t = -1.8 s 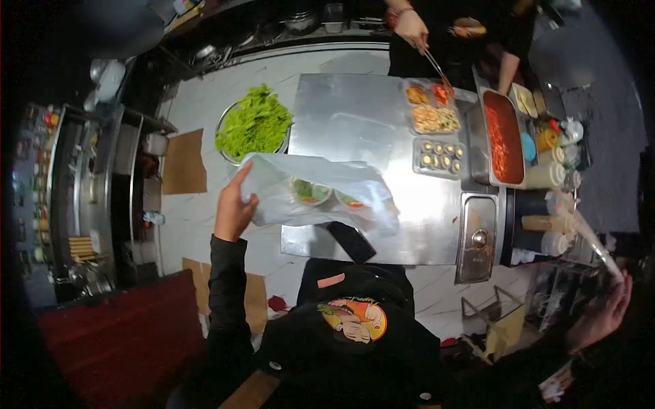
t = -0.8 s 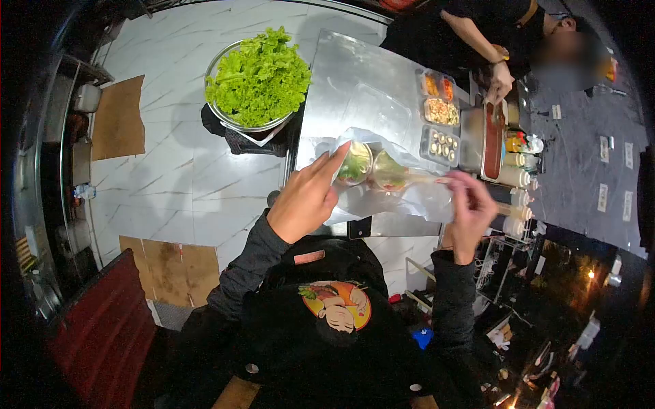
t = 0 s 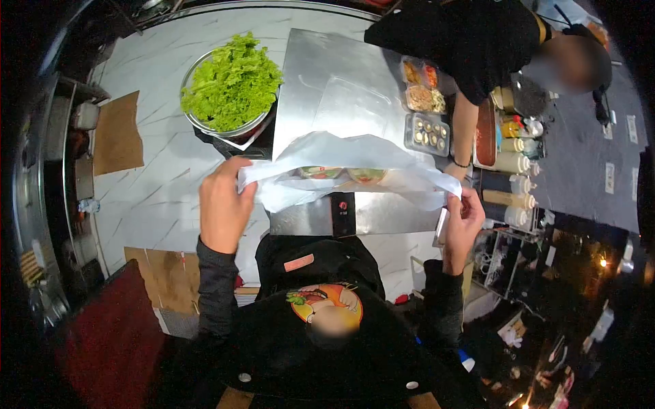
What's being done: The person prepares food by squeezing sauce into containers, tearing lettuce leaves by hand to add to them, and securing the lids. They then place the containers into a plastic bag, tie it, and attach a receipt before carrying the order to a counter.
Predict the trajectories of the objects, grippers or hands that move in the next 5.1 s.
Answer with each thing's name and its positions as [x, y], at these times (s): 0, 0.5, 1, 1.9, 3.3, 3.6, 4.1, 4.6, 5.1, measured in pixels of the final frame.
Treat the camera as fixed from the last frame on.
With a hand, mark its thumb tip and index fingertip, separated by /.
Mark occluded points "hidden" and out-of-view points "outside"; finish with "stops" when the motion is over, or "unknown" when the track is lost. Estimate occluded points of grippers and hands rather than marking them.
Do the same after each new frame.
white plastic bag with food cups: [346, 174] [387, 180] [391, 165] [355, 162] [354, 161] [349, 162] [354, 160] [359, 164] [353, 160]
left hand: [249, 183]/[246, 162] [304, 213]/[300, 209] [399, 131]/[395, 120] [356, 146]/[357, 133] [370, 148]/[370, 130] [358, 154]/[359, 149] [355, 141]/[361, 137] [358, 132]/[359, 125] [349, 130]/[340, 131]
right hand: [451, 191]/[451, 193] [455, 197]/[460, 183] [411, 148]/[410, 122] [376, 157]/[373, 138] [375, 136]/[368, 138] [370, 150]/[367, 149] [375, 150]/[379, 149] [378, 177]/[381, 172] [381, 154]/[376, 158]

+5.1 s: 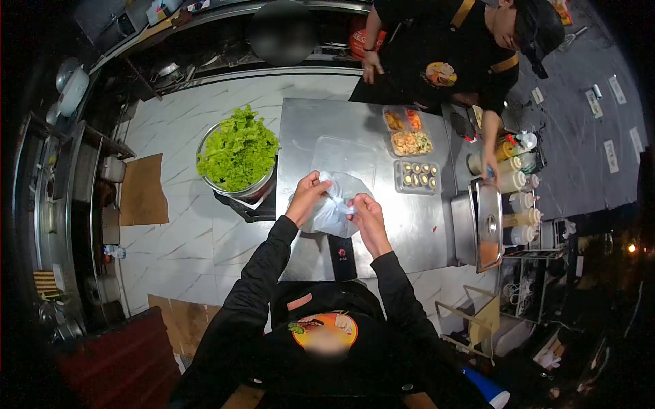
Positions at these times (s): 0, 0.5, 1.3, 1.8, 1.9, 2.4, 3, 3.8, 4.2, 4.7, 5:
white plastic bag with food cups: [334, 206] [344, 203] [362, 204] [341, 205] [340, 206] [332, 208] [343, 207] [326, 210] [319, 208] [321, 204] [323, 203]
small white paper receipt: hidden [602, 94] [602, 94] [603, 100] [602, 96] [577, 102] [403, 204] [340, 219] hidden hidden hidden
left hand: [328, 181]/[321, 183] [337, 181]/[329, 179] [340, 207]/[334, 193] [335, 219]/[316, 207] [333, 220]/[316, 206] [335, 235]/[312, 212] [336, 224]/[345, 194] [330, 218]/[345, 200] [317, 205]/[318, 205] [335, 219]/[336, 208] [339, 215]/[336, 215]
right hand: [355, 197]/[353, 201] [333, 224]/[343, 214] [549, 146]/[547, 141] [593, 96]/[595, 93] [594, 92]/[596, 89] [560, 111]/[558, 97] [394, 229]/[382, 220] [372, 237]/[376, 229] [325, 225]/[333, 209] [347, 219]/[348, 220] [343, 224]/[347, 228]

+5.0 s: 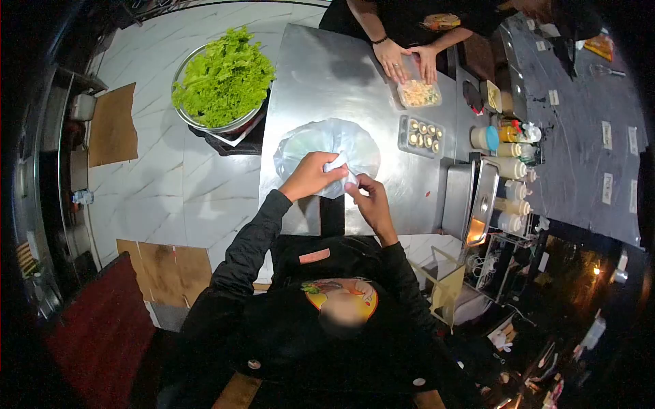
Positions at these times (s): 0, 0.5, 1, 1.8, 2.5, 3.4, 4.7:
white plastic bag with food cups: [326, 154] [326, 156] [325, 156] [325, 156] [324, 151] [309, 171] [301, 177]
left hand: [346, 172]/[340, 170] [348, 152]/[348, 162] [353, 149]/[354, 154] [345, 148]/[345, 147] [351, 169]/[351, 150] [274, 198]/[271, 188] [307, 243]/[295, 237]
right hand: [348, 183]/[350, 187] [349, 173]/[346, 177] [367, 159]/[362, 166] [348, 171]/[348, 165] [365, 161]/[349, 160] [347, 197]/[337, 167] [442, 269]/[440, 262]

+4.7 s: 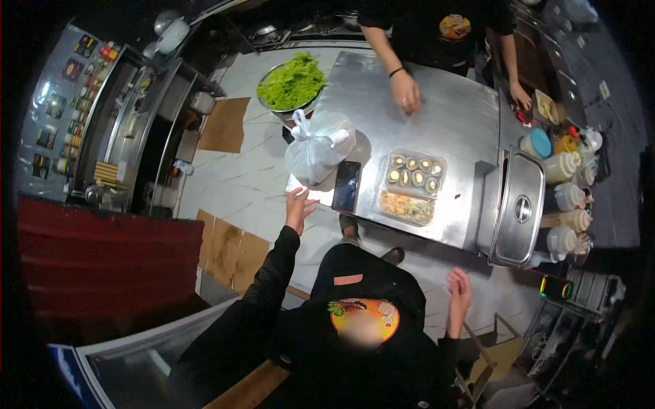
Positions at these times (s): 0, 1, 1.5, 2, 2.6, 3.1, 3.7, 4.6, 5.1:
left hand: [306, 192]/[303, 189] [344, 152]/[346, 157] [343, 157]/[348, 164] [343, 158]/[347, 165] [337, 163]/[344, 163] [348, 158]/[351, 163] [447, 278]/[446, 278] [591, 312]/[588, 313] [598, 329]/[595, 329]
right hand: [454, 279]/[455, 271] [435, 249]/[449, 224] [350, 214]/[358, 184] [363, 213]/[370, 186] [423, 236]/[422, 217] [334, 327]/[341, 329] [373, 356]/[373, 356] [481, 384]/[480, 379] [524, 371]/[522, 368]

